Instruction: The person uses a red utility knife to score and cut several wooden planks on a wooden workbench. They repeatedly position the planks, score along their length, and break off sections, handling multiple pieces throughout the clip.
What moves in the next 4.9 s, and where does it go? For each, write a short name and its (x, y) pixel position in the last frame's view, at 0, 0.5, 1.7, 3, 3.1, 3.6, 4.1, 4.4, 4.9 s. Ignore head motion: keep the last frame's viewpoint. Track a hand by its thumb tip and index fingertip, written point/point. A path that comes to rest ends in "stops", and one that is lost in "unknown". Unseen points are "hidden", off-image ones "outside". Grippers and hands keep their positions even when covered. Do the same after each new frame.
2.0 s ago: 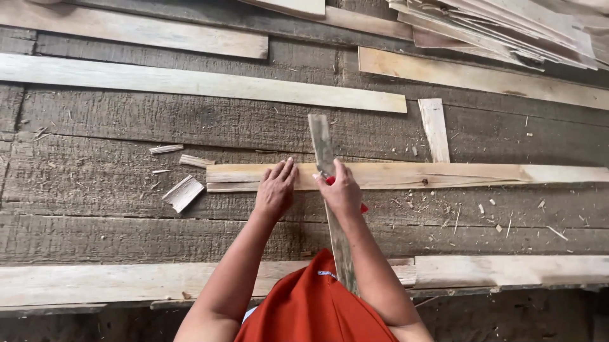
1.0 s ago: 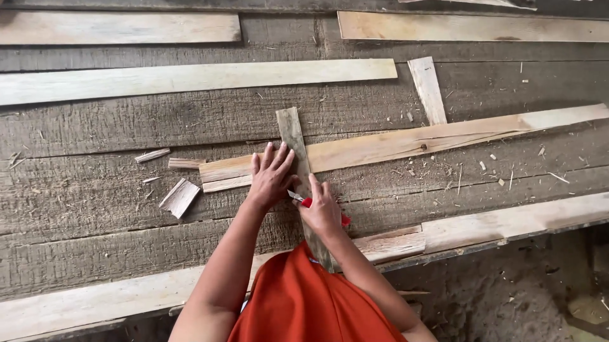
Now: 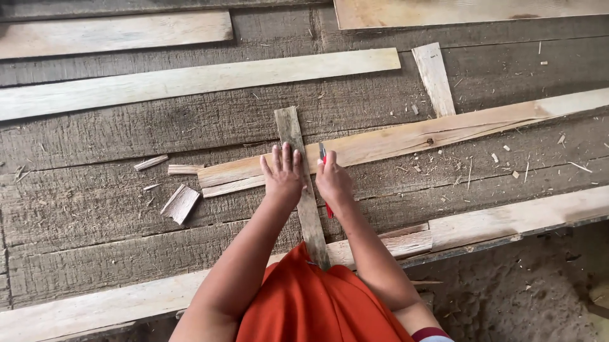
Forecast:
red utility knife: (325, 181) (314, 174) (326, 215) (328, 218) (332, 221) (320, 186) (323, 195) (329, 210) (332, 219)
right hand: (322, 163)/(324, 164) (308, 164)/(311, 163) (314, 196)/(321, 188) (315, 194)/(321, 192) (315, 193)/(322, 192) (302, 164)/(308, 165) (306, 166)/(311, 166) (314, 182)/(319, 181) (316, 191)/(324, 189)

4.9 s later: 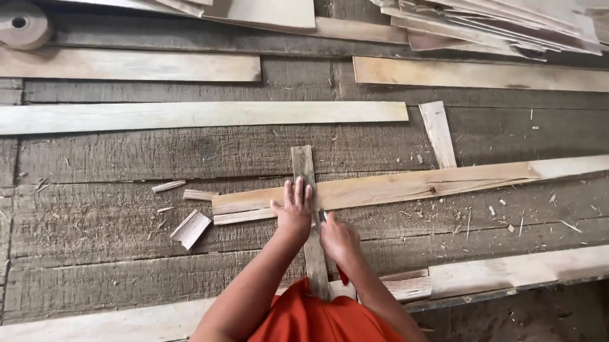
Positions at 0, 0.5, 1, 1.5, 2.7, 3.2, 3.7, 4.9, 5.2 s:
red utility knife: (336, 255) (329, 225) (327, 228) (328, 241) (329, 226) (330, 239) (333, 261) (330, 198) (330, 198)
gray weathered wooden straightedge: (310, 221) (310, 220) (309, 220) (309, 217) (310, 220) (309, 220) (308, 219) (342, 209) (341, 208)
left hand: (310, 214)/(308, 190) (303, 210)/(309, 189) (302, 210)/(308, 188) (308, 211)/(308, 188) (299, 213)/(308, 189) (300, 212)/(307, 189) (308, 213)/(307, 187) (273, 209)/(261, 211) (273, 199)/(260, 204)
right hand: (323, 226)/(329, 224) (315, 197)/(320, 197) (318, 201)/(320, 199) (320, 219)/(328, 212) (314, 198)/(318, 199) (318, 207)/(322, 208) (321, 232)/(328, 222) (324, 203)/(329, 192) (325, 202)/(328, 192)

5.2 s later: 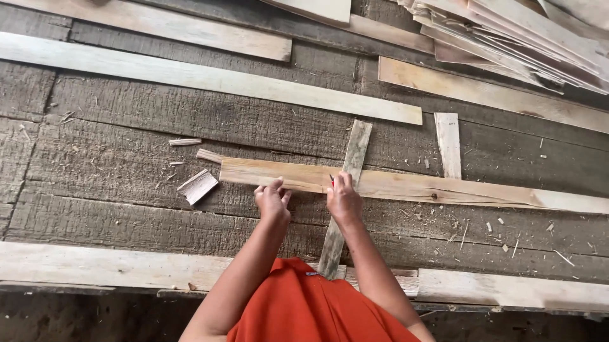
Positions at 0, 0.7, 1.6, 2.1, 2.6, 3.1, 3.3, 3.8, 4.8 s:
red utility knife: (335, 188) (336, 190) (338, 213) (329, 214) (335, 231) (332, 219) (335, 235) (334, 224) (355, 225)
long tan plank with a knot: (422, 188) (459, 193) stops
short split tan plank piece: (271, 175) (252, 172) (251, 179) stops
left hand: (281, 179)/(267, 183) (258, 177)/(251, 182) (348, 211)/(355, 188) (332, 210)/(345, 185) (315, 210)/(337, 182) (313, 206)/(343, 175) (331, 215)/(350, 183) (336, 216)/(328, 201) (341, 213)/(335, 182)
right hand: (329, 191)/(334, 182) (329, 191)/(332, 184) (328, 178)/(333, 182) (321, 179)/(330, 174) (322, 199)/(334, 184) (322, 189)/(331, 181) (324, 195)/(335, 186) (320, 189)/(333, 184) (345, 205)/(354, 205)

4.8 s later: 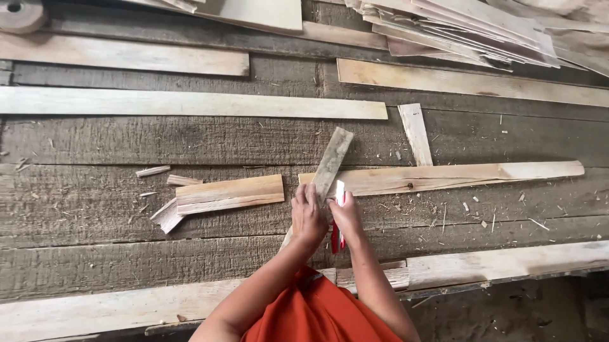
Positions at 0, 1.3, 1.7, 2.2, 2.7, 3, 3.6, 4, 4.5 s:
red utility knife: (338, 223) (339, 116) (336, 116) (337, 118) (340, 121) (341, 120) (343, 102) (341, 85) (339, 88)
gray weathered wooden straightedge: (314, 195) (328, 92) (325, 89) (323, 85) (323, 85) (324, 85) (321, 91) (321, 88) (322, 86)
left hand: (323, 214)/(312, 185) (304, 112)/(308, 80) (299, 98)/(298, 84) (299, 95)/(296, 82) (299, 95)/(296, 83) (299, 96)/(296, 82) (308, 103)/(313, 91) (309, 102)/(323, 82) (314, 94)/(326, 82)
right hand: (325, 205)/(334, 204) (340, 95)/(352, 102) (340, 97)/(353, 100) (340, 99)/(352, 102) (340, 103)/(352, 104) (341, 99)/(351, 102) (342, 92)/(341, 96) (339, 85)/(339, 75) (338, 88)/(338, 79)

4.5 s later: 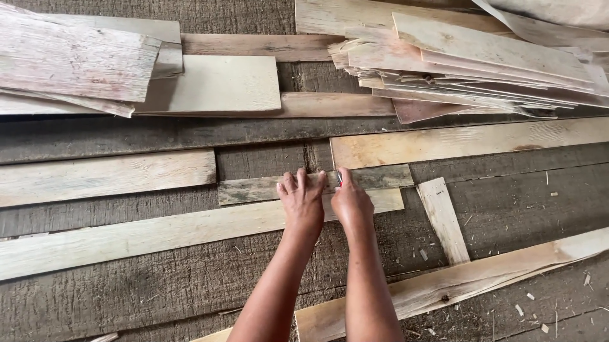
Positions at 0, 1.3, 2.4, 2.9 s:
red utility knife: (340, 185) (350, 227) (307, 291) (309, 277)
gray weathered wooden straightedge: (317, 184) (311, 220) (268, 294) (273, 289)
left hand: (308, 198)/(323, 177) (313, 219)/(310, 213) (288, 295)/(266, 265) (293, 295)/(281, 270)
right hand: (338, 187)/(337, 171) (347, 221)/(347, 215) (300, 295)/(308, 290) (303, 285)/(310, 281)

